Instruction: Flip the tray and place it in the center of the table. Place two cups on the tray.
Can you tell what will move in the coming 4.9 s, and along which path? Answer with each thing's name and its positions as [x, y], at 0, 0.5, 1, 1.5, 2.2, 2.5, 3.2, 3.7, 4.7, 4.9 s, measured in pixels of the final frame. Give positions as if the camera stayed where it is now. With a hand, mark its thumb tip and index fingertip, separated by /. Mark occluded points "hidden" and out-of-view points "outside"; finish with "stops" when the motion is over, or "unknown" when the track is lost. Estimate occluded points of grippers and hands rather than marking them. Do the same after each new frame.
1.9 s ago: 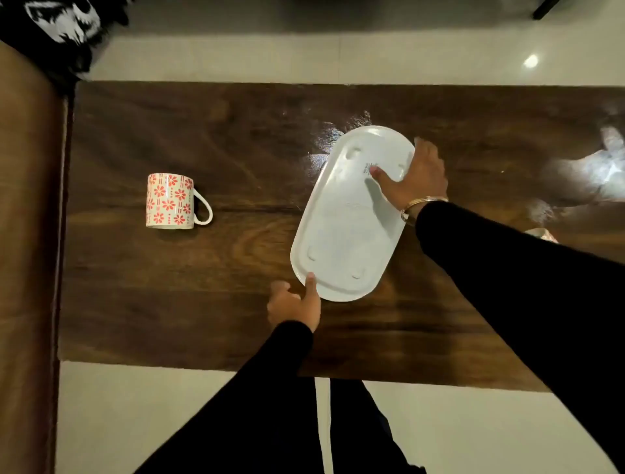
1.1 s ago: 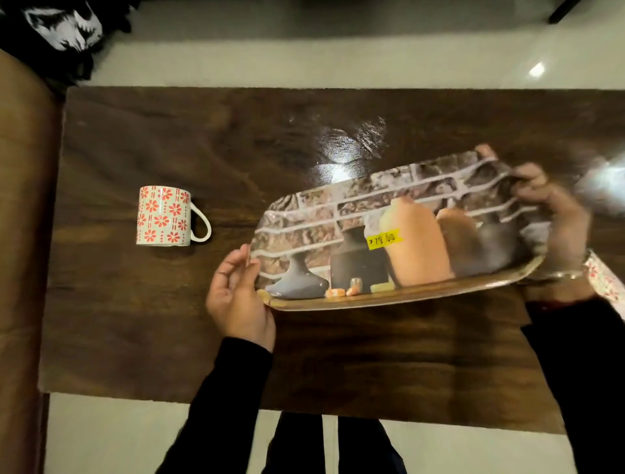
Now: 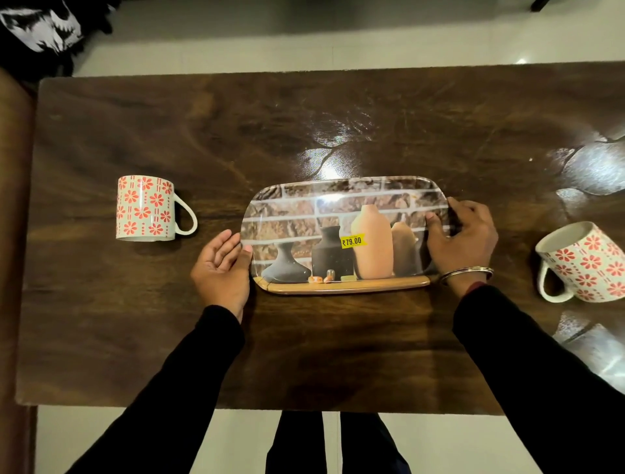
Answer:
white mug with red flowers: [584, 262] [584, 262] [584, 262] [605, 247] [420, 222] [417, 218] stops
white mug with red flowers: [145, 208] [145, 208] [145, 208] [145, 208] [145, 208] [145, 208] [153, 208] [260, 196] [279, 224] [279, 224]
left hand: [249, 247]/[230, 234] [302, 239]/[291, 227] [545, 285]/[555, 224] [569, 271]/[601, 216] [404, 248]/[407, 197] [372, 246]/[354, 196] [195, 288]/[179, 285] [188, 248]/[177, 230] [240, 231]/[241, 222] [242, 240]/[238, 237]
right hand: [432, 216]/[451, 200] [457, 225]/[478, 212] [575, 283]/[570, 304] [593, 267]/[592, 271] [420, 251]/[423, 239] [380, 269]/[407, 251] [149, 255]/[122, 173] [254, 194]/[255, 188] [311, 240]/[315, 233] [415, 294]/[413, 291]

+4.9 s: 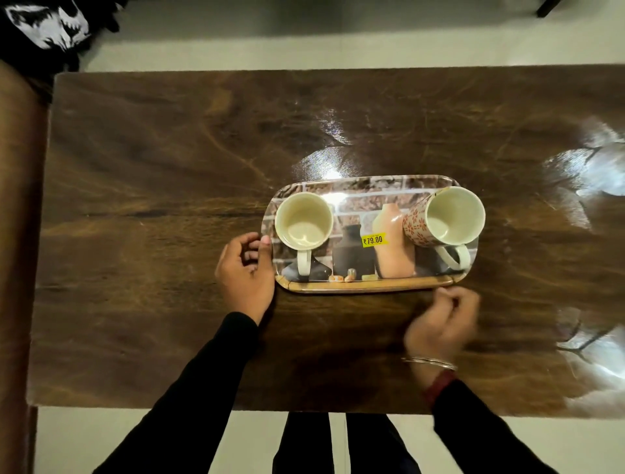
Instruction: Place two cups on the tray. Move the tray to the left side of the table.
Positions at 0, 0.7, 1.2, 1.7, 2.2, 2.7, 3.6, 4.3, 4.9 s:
printed serving tray with white underside: [369, 235] [363, 233] [226, 191] [113, 183] [96, 177] [86, 179] [86, 179] [86, 179] hidden
left hand: [263, 238]/[259, 234] [262, 242]/[257, 235] [162, 271]/[158, 269] [116, 275]/[116, 281] [103, 265]/[105, 272] [70, 284]/[81, 293] [508, 224]/[432, 44] unknown
right hand: [441, 293]/[437, 290] [456, 233]/[461, 224] [296, 123]/[296, 109] [131, 95]/[124, 88] [108, 101]/[103, 84] [143, 102]/[151, 91] [511, 198]/outside unknown

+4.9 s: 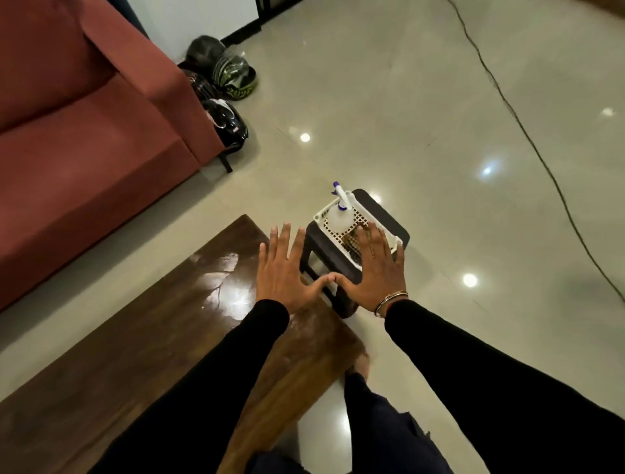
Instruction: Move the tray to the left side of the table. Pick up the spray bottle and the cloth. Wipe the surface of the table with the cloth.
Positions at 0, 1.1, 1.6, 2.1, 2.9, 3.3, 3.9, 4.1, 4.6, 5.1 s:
white spray bottle with blue nozzle: [340, 209] [344, 208] [327, 217] [266, 306] [245, 312] [251, 322] [261, 339] [264, 344] [278, 365] [303, 398]
brown checkered cloth: [355, 241] [367, 240] [364, 230] [292, 267] [261, 272] [231, 233] [227, 254] [259, 268] [285, 287] [308, 316]
left hand: [334, 273]/[299, 227] [355, 210]/[333, 192] [332, 216]/[320, 201] [269, 291]/[264, 281] [242, 295]/[238, 288] [249, 303]/[243, 301] [258, 317]/[253, 317] [263, 323]/[257, 322] [278, 342]/[272, 339] [300, 373]/[293, 368]
right hand: [332, 273]/[360, 229] [350, 246]/[361, 227] [363, 222]/[364, 221] [292, 257]/[288, 256] [260, 297]/[244, 282] [223, 248]/[220, 233] [227, 270]/[215, 258] [264, 283]/[247, 272] [290, 303]/[271, 289] [315, 333]/[293, 318]

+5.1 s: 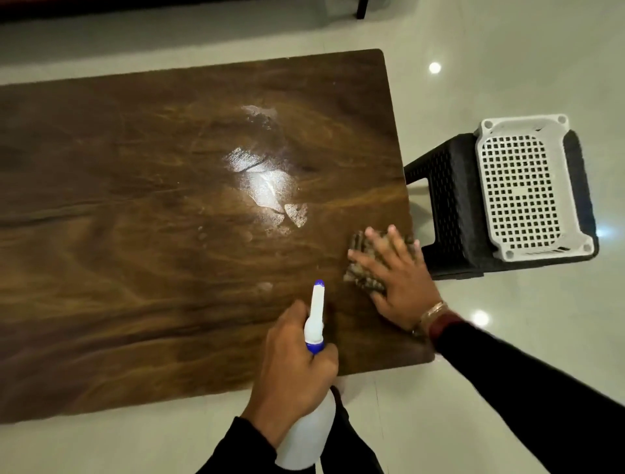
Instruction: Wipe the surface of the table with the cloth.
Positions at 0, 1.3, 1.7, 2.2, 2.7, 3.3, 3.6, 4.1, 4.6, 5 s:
white spray bottle with blue nozzle: [311, 381] [259, 429] [233, 364] [228, 282] [243, 212] [213, 194] [194, 223] [179, 301] [148, 389] [129, 437]
brown checkered cloth: [378, 261] [302, 264] [350, 234] [333, 212] [303, 164] [259, 149] [247, 62] [257, 121] [250, 248] [187, 313]
left hand: [330, 343]/[324, 328] [279, 389]/[275, 375] [256, 324]/[246, 315] [247, 242]/[240, 237] [254, 172]/[250, 168] [228, 156]/[222, 153] [207, 187]/[199, 183] [193, 261]/[182, 257] [173, 346]/[155, 341] [159, 383]/[144, 377]
right hand: [368, 288]/[353, 247] [280, 291]/[284, 247] [322, 257]/[335, 214] [313, 242]/[318, 197] [288, 190]/[288, 154] [250, 181]/[232, 147] [231, 88]/[227, 53] [251, 149]/[236, 110] [256, 279]/[225, 248] [177, 349]/[160, 316]

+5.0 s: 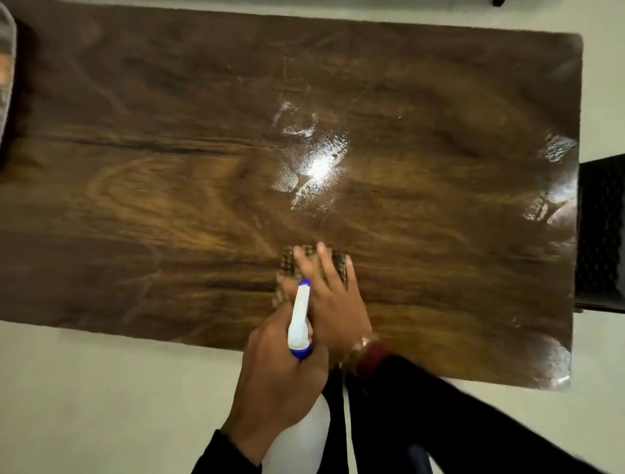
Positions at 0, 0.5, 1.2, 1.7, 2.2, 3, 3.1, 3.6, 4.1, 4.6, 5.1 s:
white spray bottle with blue nozzle: [298, 386] [289, 400] [212, 358] [205, 285] [246, 181] [224, 145] [213, 148] [181, 170] [168, 233] [145, 280] [110, 351]
brown checkered cloth: [311, 276] [341, 241] [231, 254] [299, 132] [379, 76] [273, 23] [232, 65] [283, 21] [254, 53] [215, 228] [191, 219]
left hand: [319, 340]/[318, 330] [310, 350]/[302, 344] [235, 312]/[238, 266] [227, 246]/[222, 239] [269, 141]/[262, 136] [246, 111]/[237, 99] [236, 115]/[226, 98] [194, 129]/[189, 130] [189, 193]/[179, 193] [173, 240]/[154, 229] [132, 306]/[130, 298]
right hand: [296, 309]/[286, 272] [315, 269]/[319, 223] [229, 280]/[208, 238] [270, 162]/[279, 120] [348, 86]/[379, 55] [251, 44]/[262, 14] [221, 94]/[217, 56] [261, 42]/[272, 8] [245, 79]/[240, 43] [223, 260]/[190, 227] [196, 253]/[171, 212]

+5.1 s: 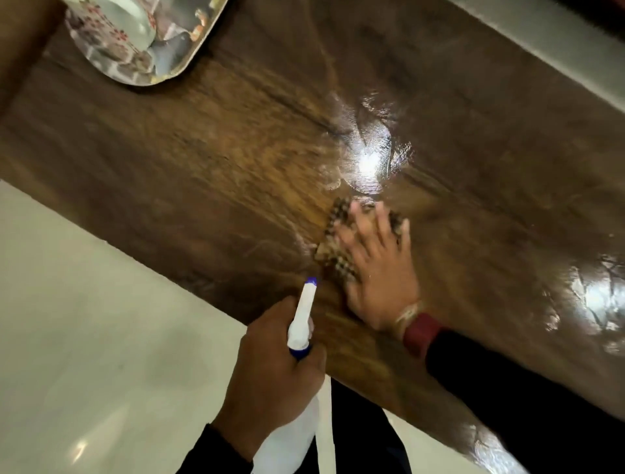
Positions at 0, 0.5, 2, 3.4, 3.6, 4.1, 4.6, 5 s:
white spray bottle with blue nozzle: [294, 383] [255, 401] [266, 325] [297, 165] [290, 174] [269, 177] [251, 129] [238, 154]
brown checkered cloth: [357, 237] [384, 182] [352, 153] [415, 48] outside [382, 30] [297, 86] outside
left hand: [323, 340]/[315, 324] [300, 355]/[284, 327] [295, 285]/[283, 255] [320, 120]/[313, 116] [312, 133]/[294, 122] [292, 138]/[270, 114] [273, 85]/[266, 70] [252, 109]/[241, 105]
right hand: [345, 273]/[342, 221] [369, 217]/[373, 168] [344, 186]/[338, 138] [402, 84]/[401, 34] [353, 36]/outside [369, 64]/[365, 15] [306, 125]/[274, 86] outside

